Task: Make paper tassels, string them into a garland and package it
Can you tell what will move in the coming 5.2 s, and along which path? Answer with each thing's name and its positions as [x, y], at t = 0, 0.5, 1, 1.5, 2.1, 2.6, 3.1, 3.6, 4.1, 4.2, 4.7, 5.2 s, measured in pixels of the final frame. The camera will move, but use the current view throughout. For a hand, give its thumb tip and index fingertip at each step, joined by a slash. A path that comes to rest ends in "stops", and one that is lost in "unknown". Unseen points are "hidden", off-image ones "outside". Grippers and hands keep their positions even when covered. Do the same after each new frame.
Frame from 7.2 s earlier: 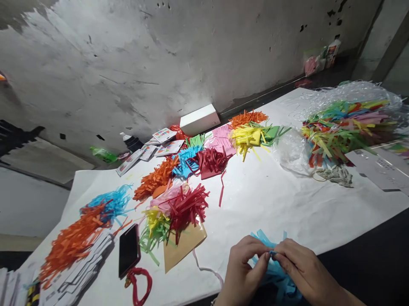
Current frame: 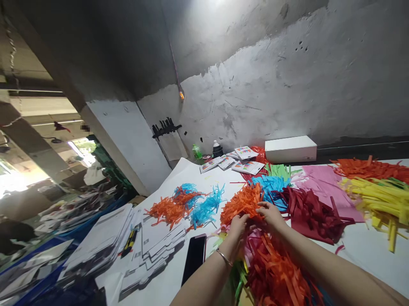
orange fringed tissue sheet: hidden hidden hidden [300, 214] [335, 222] outside outside outside outside outside hidden hidden
stack of orange fringed tissue: [243, 204] [243, 203] [246, 202] [226, 189] [232, 189] stops
left hand: [251, 210]/[252, 209] [253, 212]/[253, 213] [258, 211]/[256, 206] [213, 168]/[210, 166] [311, 299]/[321, 270] outside outside outside outside outside unknown
right hand: [251, 207]/[253, 204] [257, 220]/[258, 214] [264, 218]/[264, 213] [310, 217]/[310, 222] [379, 226]/[365, 224] outside unknown

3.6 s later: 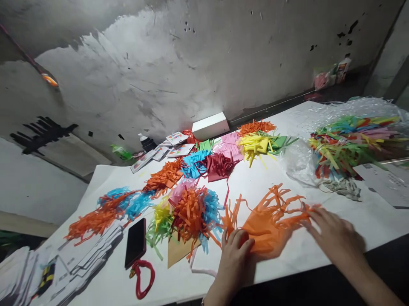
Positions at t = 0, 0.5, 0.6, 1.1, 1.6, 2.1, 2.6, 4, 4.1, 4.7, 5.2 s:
orange fringed tissue sheet: [267, 228] [267, 232] [269, 233] [273, 241] [272, 239] [270, 235] [269, 234] [267, 235] [264, 236] [269, 246] [275, 245]
left hand: [247, 248]/[255, 243] [221, 233]/[219, 223] [224, 237]/[222, 224] [259, 263]/[267, 243] [215, 247]/[220, 223] [260, 250]/[267, 251] [251, 233]/[252, 239] [249, 236]/[250, 242] [248, 237]/[250, 242] [258, 246]/[263, 249] [252, 251]/[260, 251]
right hand: [307, 220]/[306, 210] [269, 253]/[269, 226] [271, 256]/[275, 226] [298, 255]/[281, 246] [301, 254]/[281, 248] [292, 245]/[283, 241] [277, 220]/[276, 212] [275, 223]/[275, 224] [273, 232]/[270, 234] [282, 242]/[275, 248] [302, 240]/[296, 231]

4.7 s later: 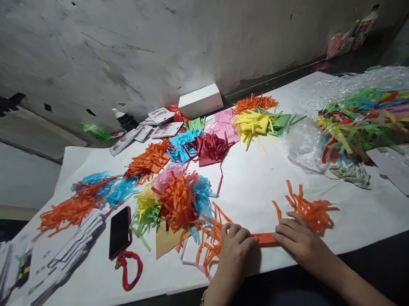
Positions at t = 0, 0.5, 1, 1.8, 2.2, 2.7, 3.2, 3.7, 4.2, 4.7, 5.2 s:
orange fringed tissue sheet: [266, 239] [274, 240] [266, 238] [266, 239] [271, 234] [268, 247] [264, 245] [262, 244] [270, 246] [273, 246] [281, 259]
left hand: [254, 237]/[259, 241] [248, 247]/[257, 245] [245, 247]/[255, 245] [246, 247]/[255, 247] [247, 243]/[256, 244] [253, 248]/[257, 253] [249, 242]/[250, 248] [256, 243]/[261, 247] [253, 245]/[258, 251] [260, 249]/[265, 250] [281, 263]/[283, 267]
right hand: [282, 237]/[272, 240] [304, 234]/[298, 224] [288, 231]/[276, 230] [282, 234]/[266, 224] [364, 207]/[354, 189] [286, 247]/[279, 251] [281, 242]/[272, 242] [269, 242]/[265, 250] [288, 244]/[283, 248] [287, 247]/[274, 248] [299, 268]/[279, 260]

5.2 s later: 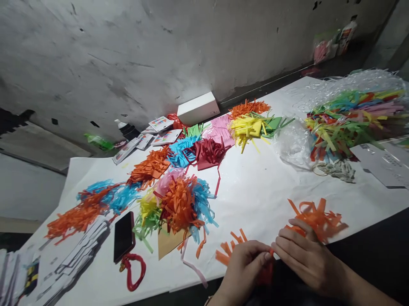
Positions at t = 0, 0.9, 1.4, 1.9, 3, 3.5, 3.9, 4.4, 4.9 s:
orange fringed tissue sheet: [272, 250] hidden hidden hidden [284, 258] [276, 257] [273, 253] stops

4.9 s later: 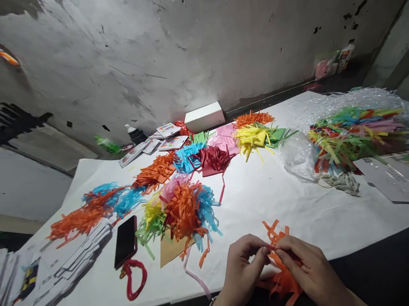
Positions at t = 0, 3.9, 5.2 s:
right hand: [279, 251]/[278, 262] outside outside

